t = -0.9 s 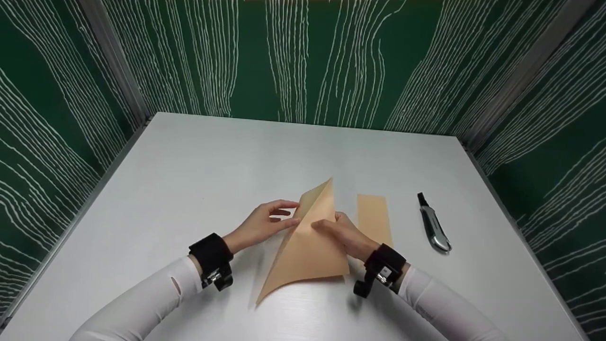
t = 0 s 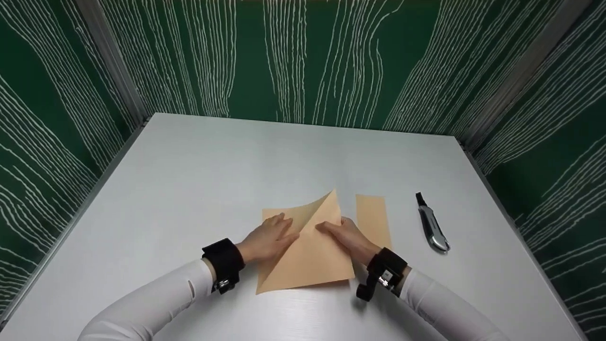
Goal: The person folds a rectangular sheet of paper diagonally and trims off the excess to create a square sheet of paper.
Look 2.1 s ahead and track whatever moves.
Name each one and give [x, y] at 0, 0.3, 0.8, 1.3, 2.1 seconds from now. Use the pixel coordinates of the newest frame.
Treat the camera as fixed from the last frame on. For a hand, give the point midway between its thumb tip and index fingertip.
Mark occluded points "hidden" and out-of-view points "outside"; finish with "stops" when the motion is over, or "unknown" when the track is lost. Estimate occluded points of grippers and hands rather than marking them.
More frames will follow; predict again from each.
square orange paper sheet: [303, 242] [302, 238] [300, 229] stops
right hand: [329, 225] [330, 224] [350, 213] [339, 213] unknown

